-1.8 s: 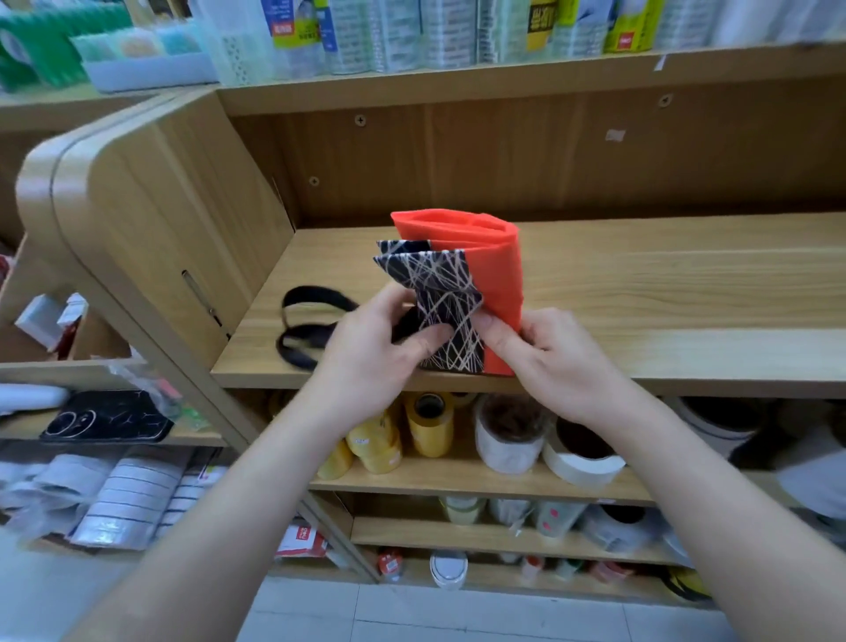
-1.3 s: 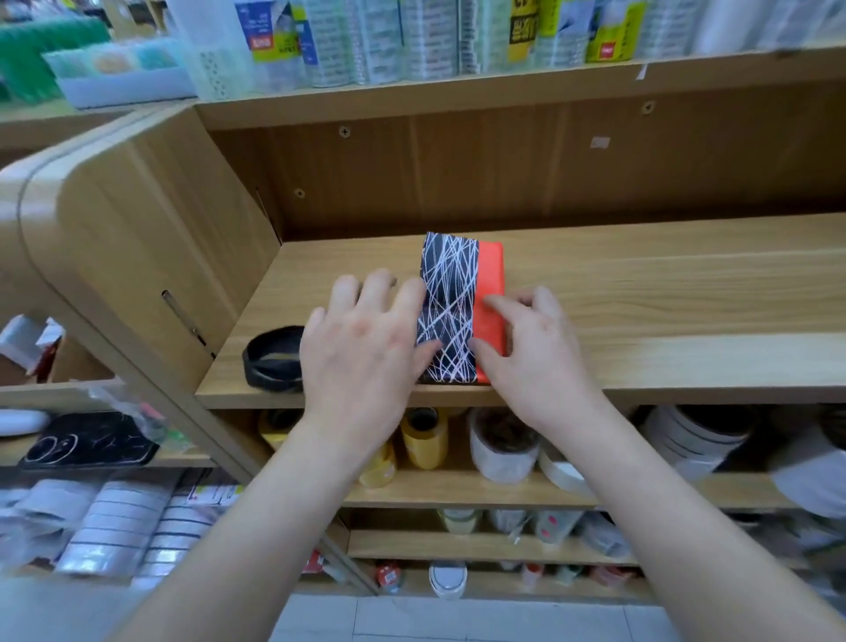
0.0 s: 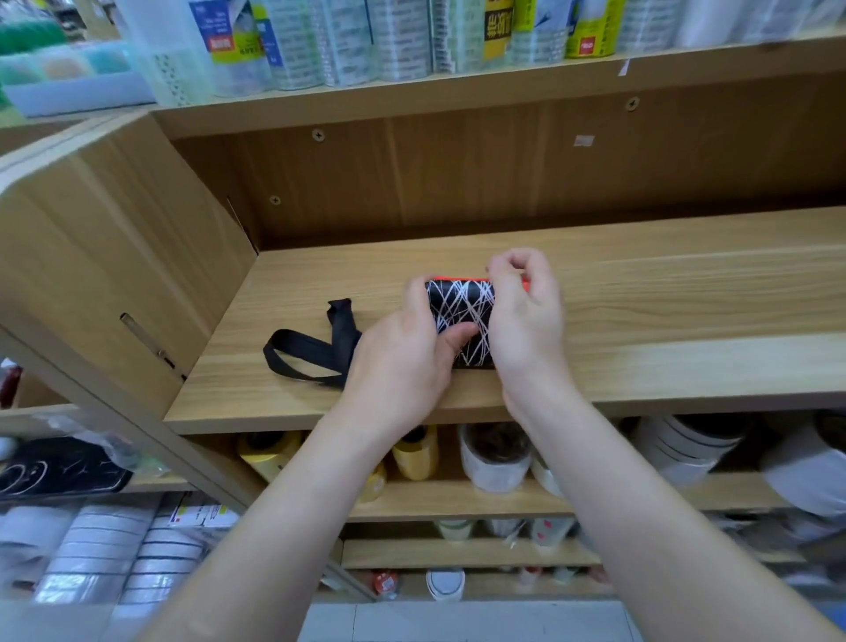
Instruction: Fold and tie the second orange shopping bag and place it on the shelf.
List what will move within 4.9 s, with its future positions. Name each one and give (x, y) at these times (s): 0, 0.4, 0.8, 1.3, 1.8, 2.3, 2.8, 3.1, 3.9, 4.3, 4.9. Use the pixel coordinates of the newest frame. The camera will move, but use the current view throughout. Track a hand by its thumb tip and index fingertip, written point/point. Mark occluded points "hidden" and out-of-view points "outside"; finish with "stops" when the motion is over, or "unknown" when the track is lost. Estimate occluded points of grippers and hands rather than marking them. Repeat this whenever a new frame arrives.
orange and black patterned shopping bag: (471, 322) (468, 328) (485, 329) (551, 317) (557, 298) (603, 280) (616, 294) (607, 292) (579, 350) (612, 373) (605, 336)
left hand: (473, 316)/(439, 270) (474, 330)/(441, 302) (471, 341)/(451, 299) (388, 366)/(385, 358) (507, 317)/(487, 310) (374, 232)/(378, 217) (412, 391)/(419, 353) (451, 283)/(437, 307) (408, 266)/(439, 211) (450, 339)/(490, 272) (399, 141)/(503, 171)
right hand: (495, 258)/(488, 272) (508, 279)/(490, 273) (454, 331)/(501, 327) (524, 322)/(562, 317) (572, 303)/(565, 289) (584, 291)/(607, 281) (583, 292)/(605, 287) (566, 286)/(567, 284) (516, 321)/(516, 336) (538, 351)/(547, 376) (553, 346)/(483, 241)

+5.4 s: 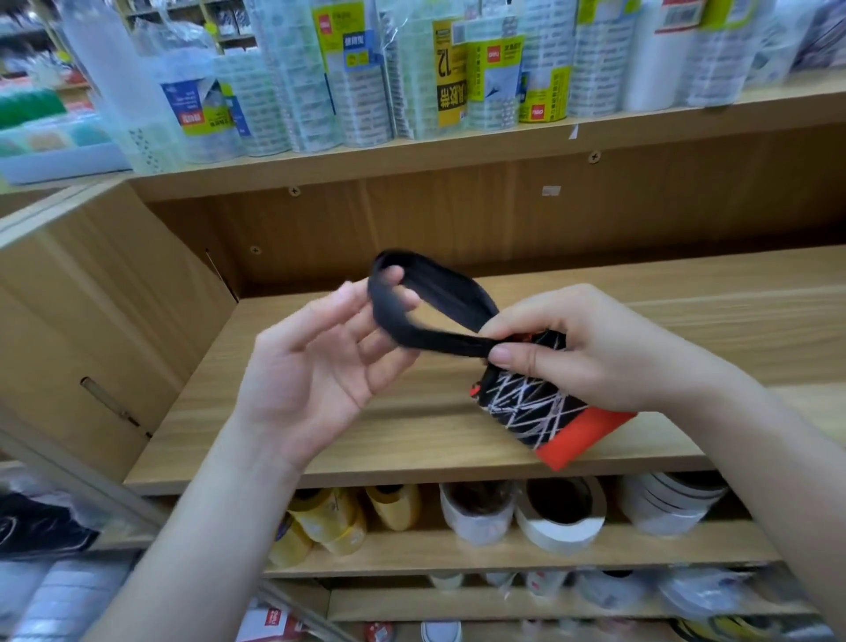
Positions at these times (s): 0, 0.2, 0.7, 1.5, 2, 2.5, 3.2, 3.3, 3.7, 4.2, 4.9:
orange and black patterned shopping bag: (549, 404) (574, 418) (546, 421) (524, 401) (526, 415) (532, 363) (501, 360) (504, 362) (541, 343) (553, 338) (545, 332)
left hand: (367, 299)/(407, 275) (393, 385)/(377, 223) (358, 223)/(431, 244) (391, 323)/(389, 258) (398, 262)/(425, 292) (362, 246)/(463, 265) (464, 319)/(458, 325) (468, 327)/(463, 335) (490, 327)/(498, 326) (553, 382)/(524, 345) (529, 377)/(523, 374)
right hand: (487, 350)/(469, 360) (504, 359)/(493, 375) (504, 369)/(456, 314) (484, 361)/(464, 351) (511, 382)/(475, 353) (517, 361)/(462, 283) (496, 370)/(495, 326) (501, 372)/(501, 326) (542, 307)/(555, 280) (566, 292)/(538, 284) (554, 285)/(554, 275)

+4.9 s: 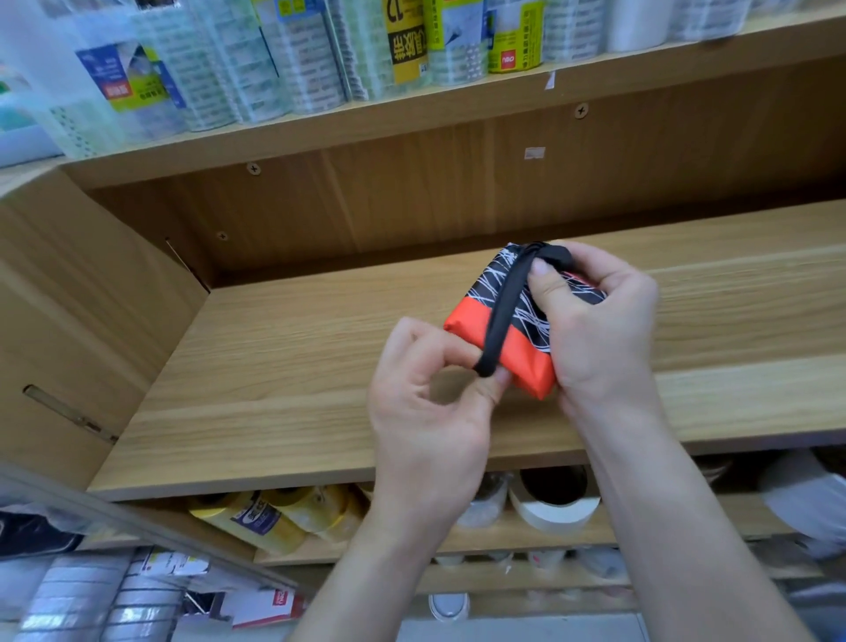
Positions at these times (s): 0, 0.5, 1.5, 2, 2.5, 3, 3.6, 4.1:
orange and black patterned shopping bag: (518, 315) (506, 322) (628, 519) outside outside outside outside outside
left hand: (502, 366)/(490, 364) (491, 370)/(433, 306) (638, 533)/(596, 454) outside outside outside outside outside
right hand: (529, 261)/(529, 249) (525, 271)/(525, 253) (708, 484)/(622, 461) outside outside outside outside outside

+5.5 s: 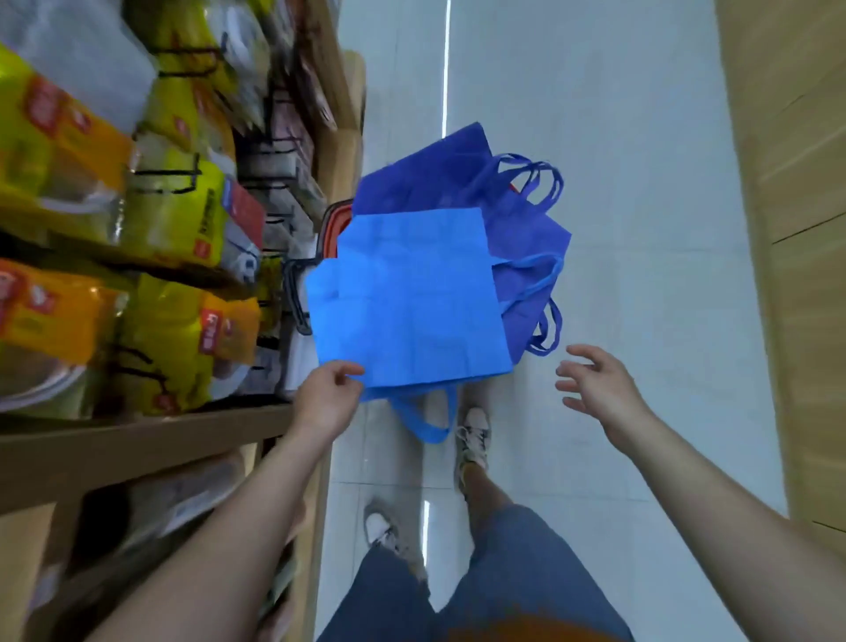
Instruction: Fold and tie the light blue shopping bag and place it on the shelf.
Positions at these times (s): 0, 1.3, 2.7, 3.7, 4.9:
light blue shopping bag: (416, 298) (427, 131) outside hidden hidden
left hand: (355, 383)/(367, 373) (399, 141)/(397, 120) outside unknown
right hand: (562, 366)/(562, 352) (458, 218)/(513, 114) (140, 630)/(106, 641) unknown

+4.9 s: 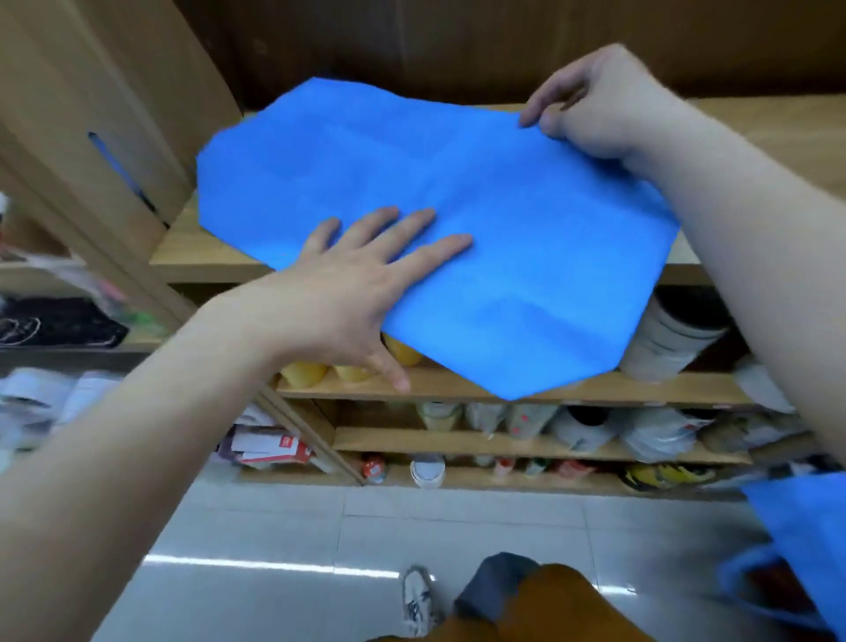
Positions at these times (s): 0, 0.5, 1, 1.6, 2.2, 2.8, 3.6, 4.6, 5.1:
light blue shopping bag: (443, 218) (436, 49) (416, 35) (434, 190) (426, 157) (424, 141) (411, 140) (440, 178) (450, 168)
left hand: (411, 384)/(463, 238) (385, 79)/(398, 72) (379, 90)/(415, 79) (348, 305)/(360, 222) (351, 191)/(345, 223) (323, 214)/(347, 203) (257, 214)/(260, 209) (330, 244)/(335, 194) (257, 154)/(252, 147)
right hand: (541, 123)/(521, 127) outside (479, 149)/(461, 8) (470, 170)/(491, 190) (491, 142)/(476, 51) (550, 197)/(534, 153) (591, 229)/(563, 210) (599, 206)/(567, 180) (666, 166)/(665, 161)

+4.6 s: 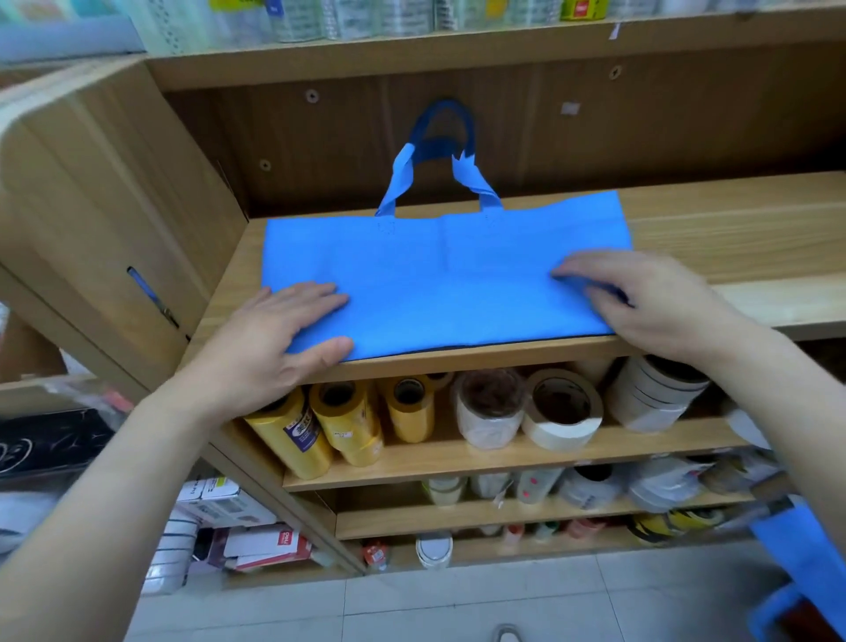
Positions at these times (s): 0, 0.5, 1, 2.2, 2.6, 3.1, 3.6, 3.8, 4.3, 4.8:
light blue shopping bag: (447, 275) (458, 268) (458, 294) (459, 229) (433, 271) (437, 293) (448, 292) (439, 269) (441, 260) (443, 262)
left hand: (356, 347)/(350, 295) (283, 271)/(274, 262) (288, 301)/(312, 267) (421, 309)/(414, 296) (417, 337)/(385, 274) (404, 366)/(433, 345) (385, 372)/(439, 330) (419, 314)/(428, 304) (450, 267)/(412, 247) (454, 260)/(401, 227)
right hand: (588, 289)/(555, 266) (640, 255)/(638, 249) (610, 260)/(638, 208) (470, 277)/(460, 274) (445, 292)/(485, 197) (445, 253)/(491, 204) (447, 222)/(450, 200) (446, 212)/(444, 206) (479, 206)/(461, 203) (424, 254)/(451, 247)

